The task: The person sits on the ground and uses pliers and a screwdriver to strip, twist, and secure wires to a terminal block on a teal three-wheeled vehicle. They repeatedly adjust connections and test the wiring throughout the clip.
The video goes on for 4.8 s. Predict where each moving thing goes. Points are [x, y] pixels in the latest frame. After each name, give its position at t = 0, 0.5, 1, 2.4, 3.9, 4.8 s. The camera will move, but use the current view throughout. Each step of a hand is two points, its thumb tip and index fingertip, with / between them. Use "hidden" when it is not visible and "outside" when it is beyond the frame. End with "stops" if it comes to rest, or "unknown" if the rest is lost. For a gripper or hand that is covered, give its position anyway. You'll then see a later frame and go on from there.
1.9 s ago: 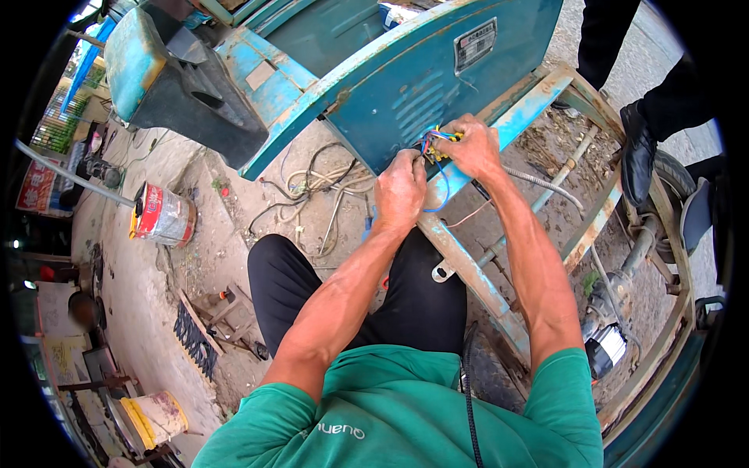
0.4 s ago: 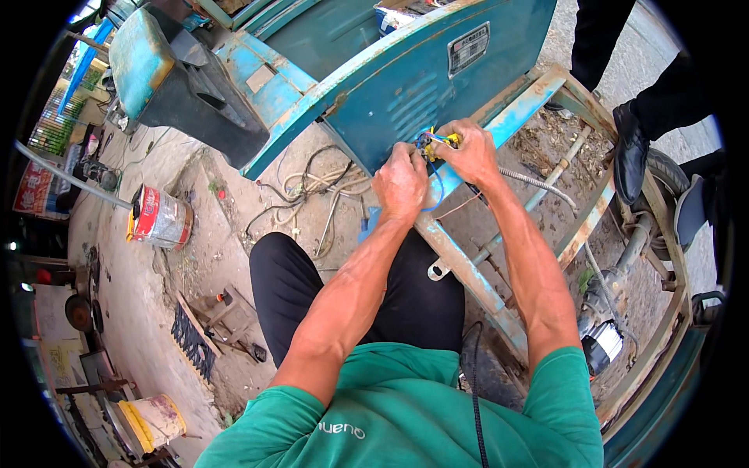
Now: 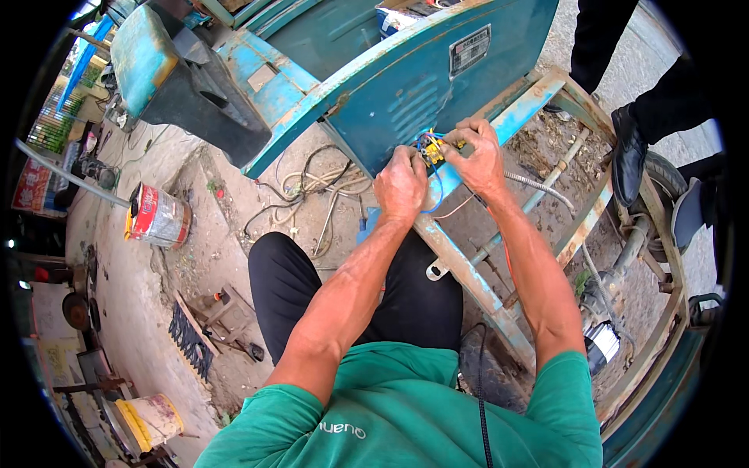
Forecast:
left hand: [417, 155]/[411, 155] [417, 154]/[414, 153] [418, 156]/[415, 156] [420, 154]/[416, 156] [424, 170]/[414, 150] [435, 177]/[413, 147]
right hand: [445, 150]/[448, 139] [443, 145]/[446, 133] [440, 147]/[442, 137] [439, 148]/[439, 141] [432, 152]/[433, 146] [434, 148]/[434, 139]

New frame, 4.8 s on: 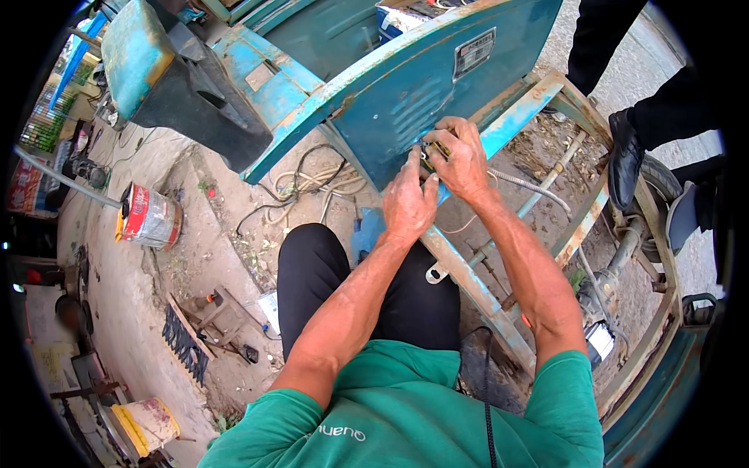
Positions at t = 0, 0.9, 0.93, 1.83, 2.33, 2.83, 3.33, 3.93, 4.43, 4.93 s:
yellow terminal block with colored wires: [427, 152] [433, 153] [433, 151] [438, 144] [435, 148] [431, 149] [430, 154] [429, 151] [435, 147] [440, 142]
left hand: [434, 179]/[411, 149] [437, 179]/[423, 142] [438, 178]/[426, 140] [422, 150]/[421, 141] [416, 166]/[420, 156] [416, 168]/[417, 160] [415, 176]/[420, 160] [413, 177]/[422, 158] [428, 167]/[423, 150] [425, 159]/[419, 159]

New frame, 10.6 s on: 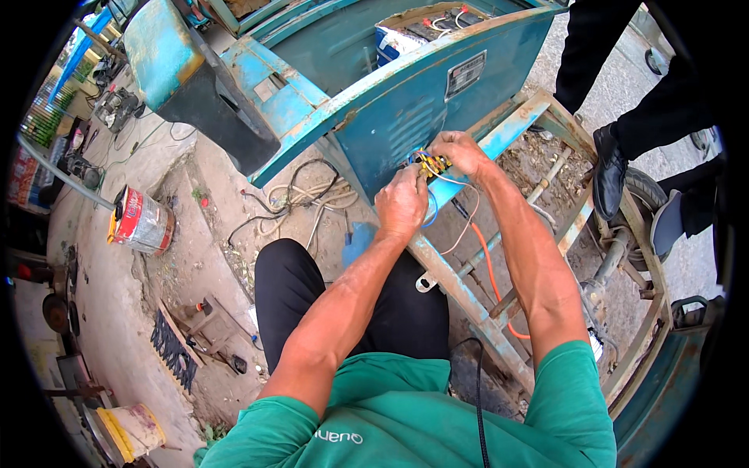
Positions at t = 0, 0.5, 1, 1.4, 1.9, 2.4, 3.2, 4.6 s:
left hand: [420, 177]/[417, 164] [426, 192]/[418, 163] [426, 192]/[416, 159] [427, 193]/[415, 159] [428, 192]/[417, 162] [425, 194]/[418, 169] stops

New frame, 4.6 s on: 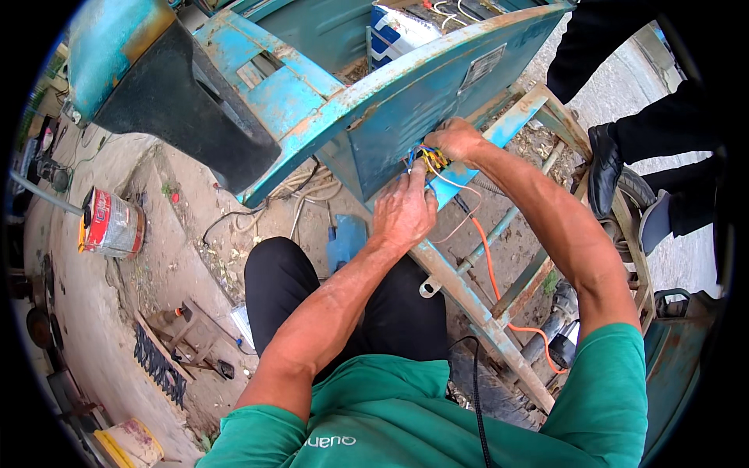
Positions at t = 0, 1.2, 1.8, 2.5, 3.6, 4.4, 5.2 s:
yellow terminal block with colored wires: [432, 159] [435, 157] [435, 157] [433, 155] [442, 147] [438, 142] [439, 151]
left hand: [428, 193]/[415, 160] [432, 193]/[419, 157] [431, 193]/[419, 157] [428, 192]/[418, 158] [434, 150]/[434, 146] [429, 139]/[426, 135] [430, 146]/[430, 143]
right hand: [423, 142]/[434, 149] [439, 136]/[444, 140] [446, 152]/[448, 154] [447, 151]/[450, 151] [445, 152]/[442, 149] [441, 148]/[435, 128] [444, 150]/[439, 129]

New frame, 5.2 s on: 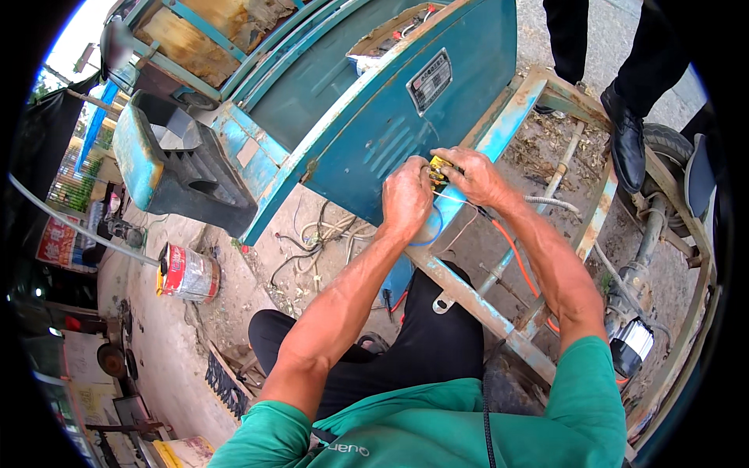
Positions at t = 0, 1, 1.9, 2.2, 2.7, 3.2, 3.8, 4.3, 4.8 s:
left hand: [425, 168]/[426, 166] [427, 182]/[421, 167] [437, 207]/[427, 185] [438, 206]/[428, 186] [438, 206]/[427, 185] [439, 208]/[430, 189] [442, 205]/[429, 181] stops
right hand: [444, 168]/[435, 150] [441, 163]/[435, 154] [438, 169]/[443, 160] [437, 164]/[450, 157] [448, 167]/[459, 162] [452, 166]/[462, 162] [462, 170]/[460, 163] stops

